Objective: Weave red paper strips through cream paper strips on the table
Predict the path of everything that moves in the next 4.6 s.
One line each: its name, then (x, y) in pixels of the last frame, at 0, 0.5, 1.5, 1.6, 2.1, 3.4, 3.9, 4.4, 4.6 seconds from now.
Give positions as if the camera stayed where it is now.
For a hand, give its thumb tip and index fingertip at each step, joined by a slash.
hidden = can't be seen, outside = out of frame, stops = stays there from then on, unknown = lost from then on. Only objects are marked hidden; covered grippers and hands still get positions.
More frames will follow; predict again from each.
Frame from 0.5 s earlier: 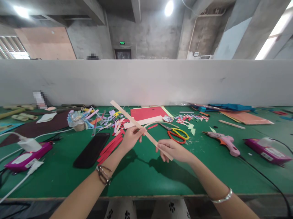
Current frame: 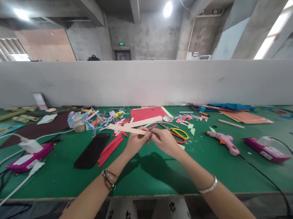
cream paper strip: (146, 133) (136, 131) (148, 136) (147, 137) (144, 130) (147, 140) (151, 126) (151, 147) (160, 168)
left hand: (150, 133)/(148, 137) (137, 129)/(135, 140) (146, 136)/(145, 139) (146, 136)/(144, 140) (116, 126)/(113, 131) (146, 141)/(144, 148) (128, 128)/(128, 128) (145, 124)/(141, 131) (156, 136)/(150, 142)
right hand: (152, 136)/(152, 142) (169, 137)/(170, 141) (150, 138)/(150, 141) (149, 138)/(151, 142) (169, 133)/(172, 139) (154, 139)/(154, 143) (159, 132)/(161, 139) (148, 130)/(149, 133) (146, 127)/(148, 128)

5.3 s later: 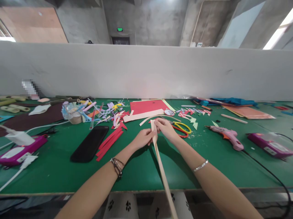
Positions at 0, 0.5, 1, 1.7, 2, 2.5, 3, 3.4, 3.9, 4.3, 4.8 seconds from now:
cream paper strip: (162, 168) (154, 171) (154, 172) (153, 172) (152, 172) (146, 169) (147, 167) (158, 160) (157, 157) (154, 154) (152, 151)
left hand: (157, 130)/(155, 137) (150, 124)/(150, 133) (149, 125)/(148, 133) (152, 125)/(150, 133) (151, 124)/(147, 132) (151, 126)/(150, 134) (149, 126)/(149, 135) (149, 125)/(146, 134) (151, 126)/(147, 135) (149, 125)/(148, 132) (148, 125)/(147, 133)
right hand: (153, 121)/(156, 126) (150, 125)/(152, 132) (148, 125)/(150, 133) (151, 122)/(154, 131) (149, 124)/(152, 132) (152, 120)/(155, 130) (148, 123)/(152, 132) (151, 123)/(155, 131) (149, 125)/(153, 132) (150, 123)/(154, 131) (147, 125)/(151, 133)

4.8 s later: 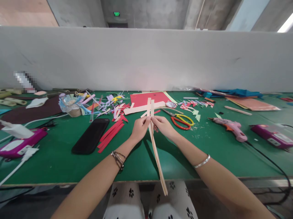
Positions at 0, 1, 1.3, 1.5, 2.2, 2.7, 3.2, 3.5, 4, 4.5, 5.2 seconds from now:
cream paper strip: (154, 143) (148, 135) (148, 132) (156, 134) (154, 132) (153, 130) (154, 129) (153, 127) (153, 127) (150, 126) (151, 125)
right hand: (149, 117)/(153, 126) (155, 114)/(157, 123) (151, 117)/(153, 124) (152, 116)/(155, 124) (152, 118)/(157, 125) (151, 117)/(155, 125) (154, 115)/(157, 124) (152, 117)/(155, 124) (153, 116)/(157, 124) (151, 118)/(155, 126) (150, 116)/(154, 126)

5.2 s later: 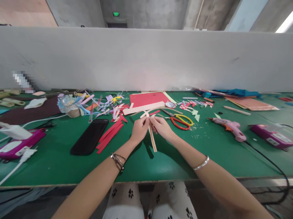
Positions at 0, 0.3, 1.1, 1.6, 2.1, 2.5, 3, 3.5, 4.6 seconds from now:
cream paper strip: (150, 126) (150, 123) (151, 120) (150, 119) (150, 119) (151, 117) (153, 117) (152, 115) (152, 114)

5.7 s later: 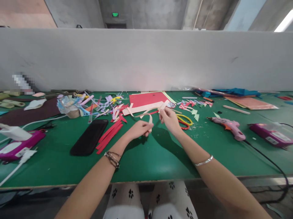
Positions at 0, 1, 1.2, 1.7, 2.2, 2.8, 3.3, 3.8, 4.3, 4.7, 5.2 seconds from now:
cream paper strip: (163, 106) (153, 115) (151, 114) (156, 114) (156, 116) (153, 121) (152, 124) (150, 122) (148, 125) (151, 121) (150, 118)
narrow cream paper strip: (146, 114) (142, 131) stops
left hand: (155, 125)/(149, 134) (153, 121)/(153, 126) (154, 122)/(151, 121) (156, 119)/(157, 126) (153, 121)/(152, 126) (153, 126)/(144, 130) (152, 124)/(148, 128) (148, 119)/(145, 125) (146, 120)/(149, 121) (144, 115)/(147, 122) (148, 120)/(146, 116)
right hand: (161, 111)/(162, 117) (151, 119)/(149, 114) (153, 115)/(153, 117) (156, 112)/(159, 113) (158, 111)/(160, 113) (155, 120)/(152, 116) (153, 127)/(150, 125) (154, 124)/(155, 125) (154, 126)/(153, 129) (153, 125)/(153, 127) (152, 124)/(151, 129)

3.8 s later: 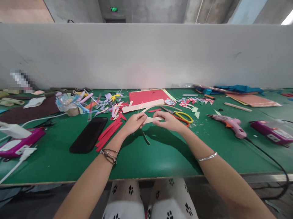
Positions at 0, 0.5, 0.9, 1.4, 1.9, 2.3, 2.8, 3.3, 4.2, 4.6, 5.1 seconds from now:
cream paper strip: (150, 120) (148, 122) (151, 118) (150, 115) (148, 116) (148, 116) (148, 115) (148, 114) (146, 107) (147, 106) (150, 111)
left hand: (148, 117)/(145, 123) (146, 118)/(149, 119) (143, 112)/(147, 120) (148, 117)/(146, 113) (149, 117)/(148, 117) (150, 116)/(148, 117) (149, 115)/(149, 116) (149, 114)/(149, 116) (133, 104)/(134, 107) stops
right hand: (153, 122)/(154, 122) (153, 124)/(152, 127) (153, 123)/(153, 125) (152, 122)/(150, 126) (149, 120)/(152, 121) (149, 119)/(151, 126) (150, 118)/(152, 125) (150, 118)/(151, 124) (159, 110)/(160, 112) (163, 105)/(162, 109) (163, 105)/(165, 111)

